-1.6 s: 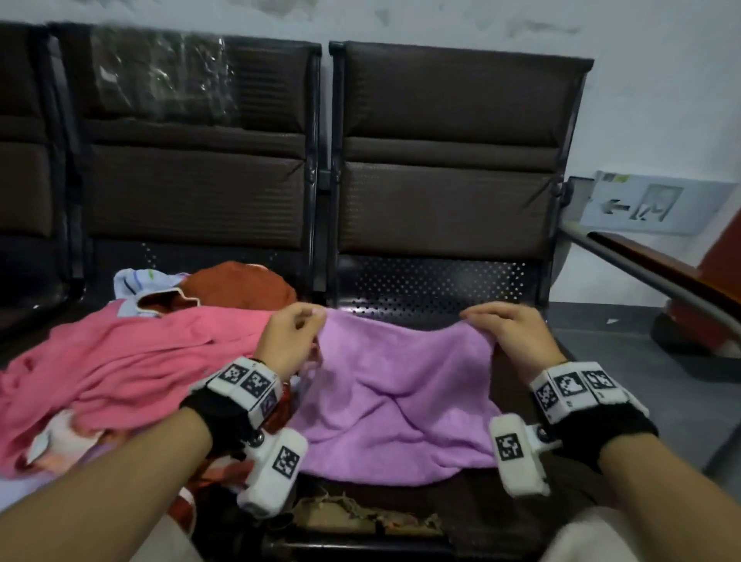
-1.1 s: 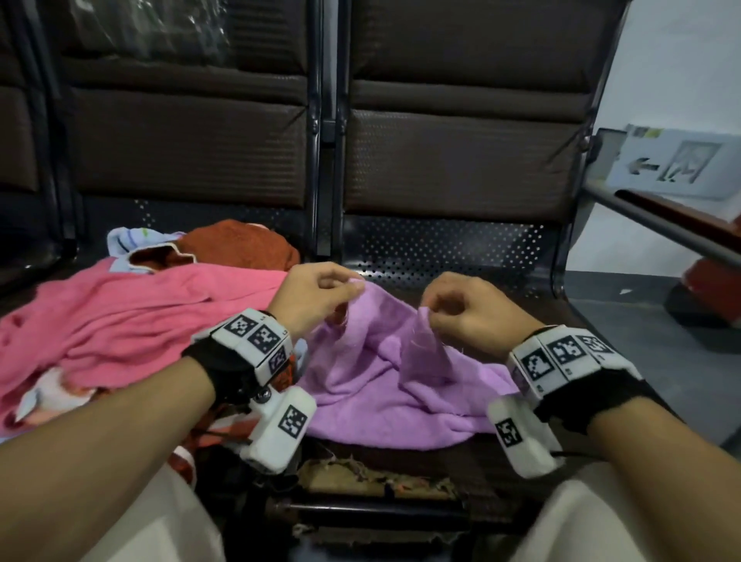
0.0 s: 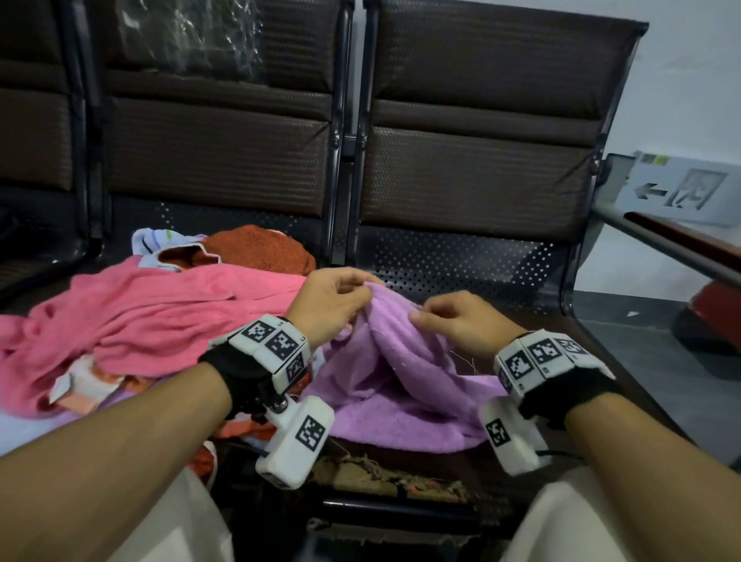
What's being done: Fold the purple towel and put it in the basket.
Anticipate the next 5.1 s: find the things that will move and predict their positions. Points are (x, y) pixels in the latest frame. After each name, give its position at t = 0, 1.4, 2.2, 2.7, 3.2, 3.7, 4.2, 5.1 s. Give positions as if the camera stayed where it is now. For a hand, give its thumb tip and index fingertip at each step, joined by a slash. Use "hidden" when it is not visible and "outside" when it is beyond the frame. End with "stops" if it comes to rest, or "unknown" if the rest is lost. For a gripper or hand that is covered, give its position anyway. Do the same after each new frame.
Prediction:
purple towel: (394, 377) (464, 225) (456, 460) (423, 389) (424, 377) (430, 388) (418, 376) outside
left hand: (367, 290)/(382, 286) (387, 64)/(398, 64) (384, 394)/(400, 383) (374, 329)/(376, 317) (424, 423)/(411, 397) (390, 360)/(391, 351) (382, 351)/(370, 344) (583, 305)/(558, 289)
right hand: (410, 315)/(425, 336) (540, 70)/(547, 71) (483, 416)/(486, 411) (453, 350)/(455, 333) (455, 417)/(440, 397) (461, 410)/(447, 375) (450, 371)/(478, 376) (701, 242)/(736, 186)

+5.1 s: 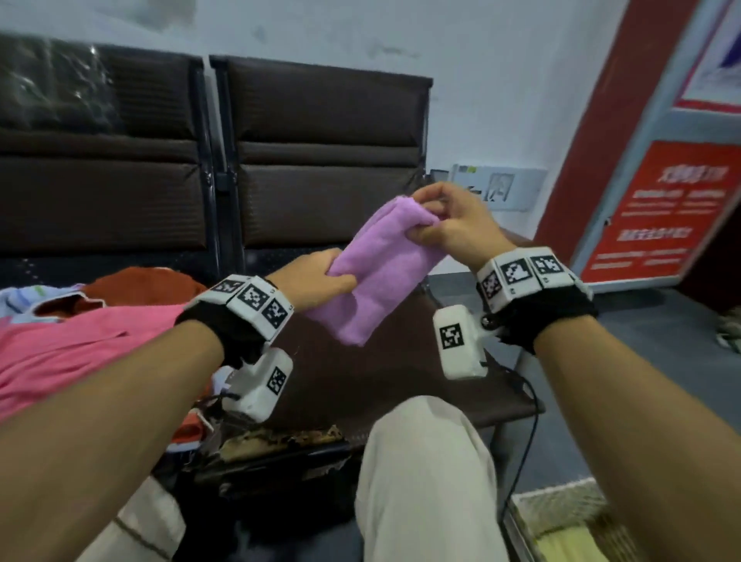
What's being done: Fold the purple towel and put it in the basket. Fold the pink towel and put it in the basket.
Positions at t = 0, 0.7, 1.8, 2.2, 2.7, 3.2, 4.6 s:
purple towel: (376, 269) (676, 551) outside hidden hidden hidden hidden
pink towel: (70, 348) (70, 348) (70, 348) (70, 348) (78, 347) (35, 355) (261, 351)
left hand: (361, 282)/(355, 276) (592, 515)/(581, 498) (511, 389)/(515, 394) (282, 306)/(292, 302) (116, 370)/(116, 343) (150, 343)/(150, 341) (249, 322)/(246, 323)
right hand: (408, 237)/(411, 207) (696, 553)/(698, 520) (541, 407)/(532, 403) (335, 295)/(329, 296) (176, 364)/(175, 333) (184, 351)/(191, 351) (317, 284)/(316, 296)

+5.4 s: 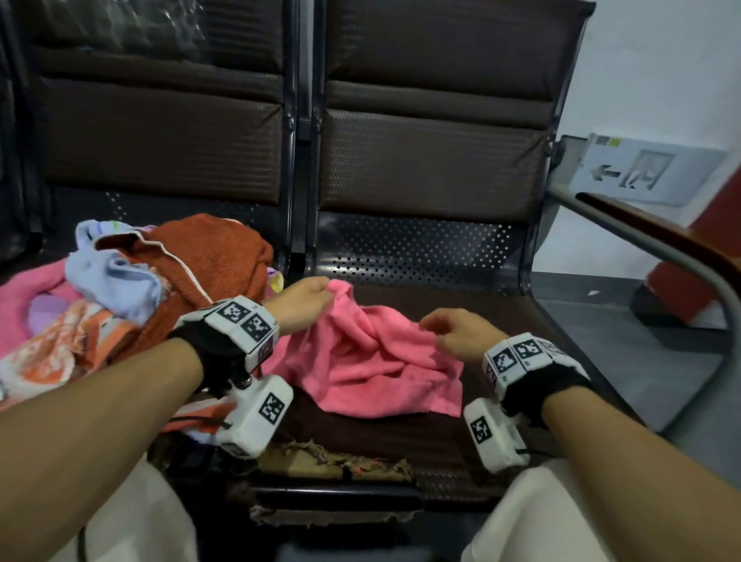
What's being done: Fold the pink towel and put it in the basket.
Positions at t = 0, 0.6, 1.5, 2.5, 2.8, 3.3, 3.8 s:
pink towel: (365, 357) (366, 346) (366, 353) (337, 359) (332, 356) (327, 347) (328, 360)
left hand: (333, 293)/(337, 305) (312, 308)/(308, 312) (327, 281)/(322, 266) (331, 299)/(325, 308) (314, 314)/(311, 304) (306, 258)/(319, 266) (334, 282)/(339, 287)
right hand: (436, 342)/(417, 327) (428, 276)/(421, 270) (408, 327)/(430, 339) (346, 324)/(345, 300) (353, 299)/(350, 303) (365, 303)/(352, 284) (338, 294)/(346, 298)

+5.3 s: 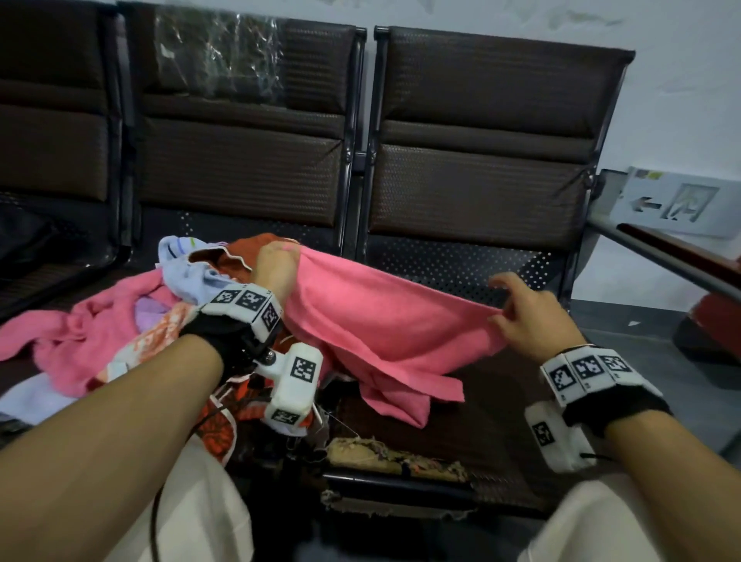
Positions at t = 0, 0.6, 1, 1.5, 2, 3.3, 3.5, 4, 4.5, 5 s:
pink towel: (388, 330) (405, 317) (435, 277) (428, 351) (427, 378) (414, 377) (419, 357) (429, 260) (470, 296) (451, 390)
left hand: (292, 251)/(300, 250) (306, 214)/(314, 209) (275, 84)/(280, 83) (356, 234)/(363, 223) (411, 274)/(421, 273) (381, 287)/(398, 263) (373, 241)/(387, 234) (383, 102)/(392, 108) (401, 254)/(424, 243) (396, 333)/(413, 320)
right hand: (489, 316)/(484, 291) (514, 255)/(522, 256) (629, 108)/(627, 110) (512, 258)/(507, 252) (441, 298)/(437, 296) (452, 305)/(451, 299) (473, 269)/(472, 257) (507, 115)/(494, 118) (516, 300)/(514, 287) (488, 349)/(491, 340)

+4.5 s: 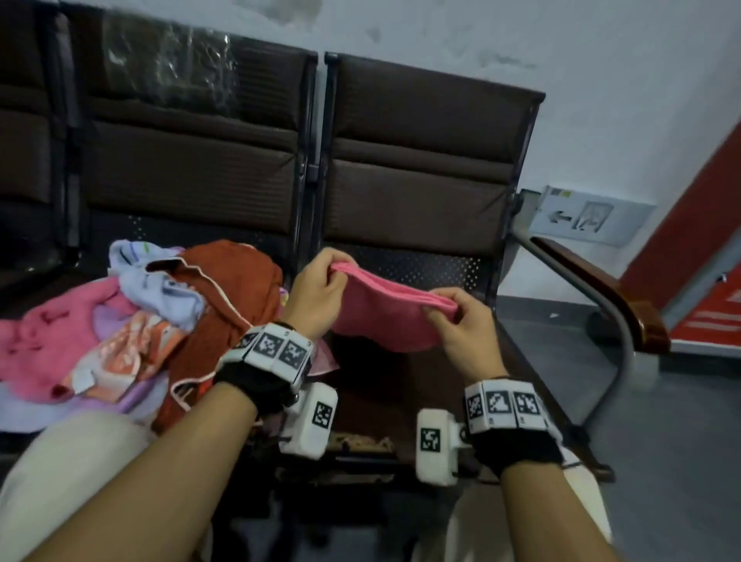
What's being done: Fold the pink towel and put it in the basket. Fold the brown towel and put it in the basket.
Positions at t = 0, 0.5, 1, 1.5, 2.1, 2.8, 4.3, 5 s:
pink towel: (388, 311) (381, 381) (375, 381) (385, 384) (379, 373) (422, 320) outside hidden
left hand: (338, 275)/(356, 266) (339, 336)/(353, 324) (347, 358)/(353, 342) (354, 389)/(354, 386) (348, 360)/(353, 348) (426, 340)/(424, 300) outside (487, 319)/(492, 312)
right hand: (426, 312)/(423, 302) (413, 347)/(415, 340) (389, 408)/(398, 393) (413, 401)/(407, 390) (407, 360)/(419, 360) (431, 297)/(447, 284) outside (528, 346)/(517, 344)

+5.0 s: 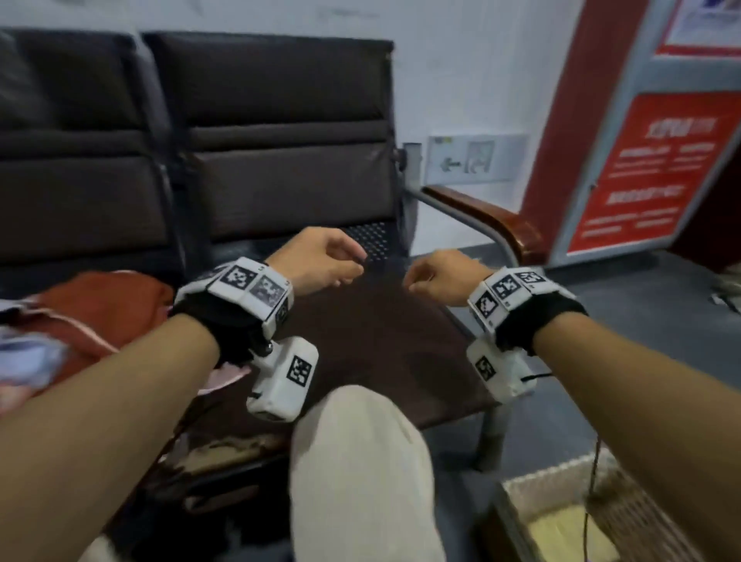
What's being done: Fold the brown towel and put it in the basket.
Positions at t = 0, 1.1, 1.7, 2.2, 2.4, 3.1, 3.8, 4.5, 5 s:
brown towel with orange patterned ends: (98, 319) (31, 364) (200, 359) (235, 381) (235, 388) (209, 357) (202, 342) (200, 345) (188, 339)
left hand: (356, 272)/(360, 263) (88, 348)/(91, 318) (203, 304)/(196, 318) (243, 337)/(241, 325) (242, 364)/(235, 362) (210, 283)/(218, 294) (204, 291)/(217, 295) (224, 296)/(234, 302) (196, 289)/(202, 278)
right hand: (410, 287)/(402, 289) (117, 315)/(117, 320) (274, 221)/(266, 225) (277, 331)/(285, 318) (281, 374)/(311, 368) (263, 301)/(265, 313) (251, 302)/(256, 306) (224, 301)/(234, 311) (225, 325)/(233, 320)

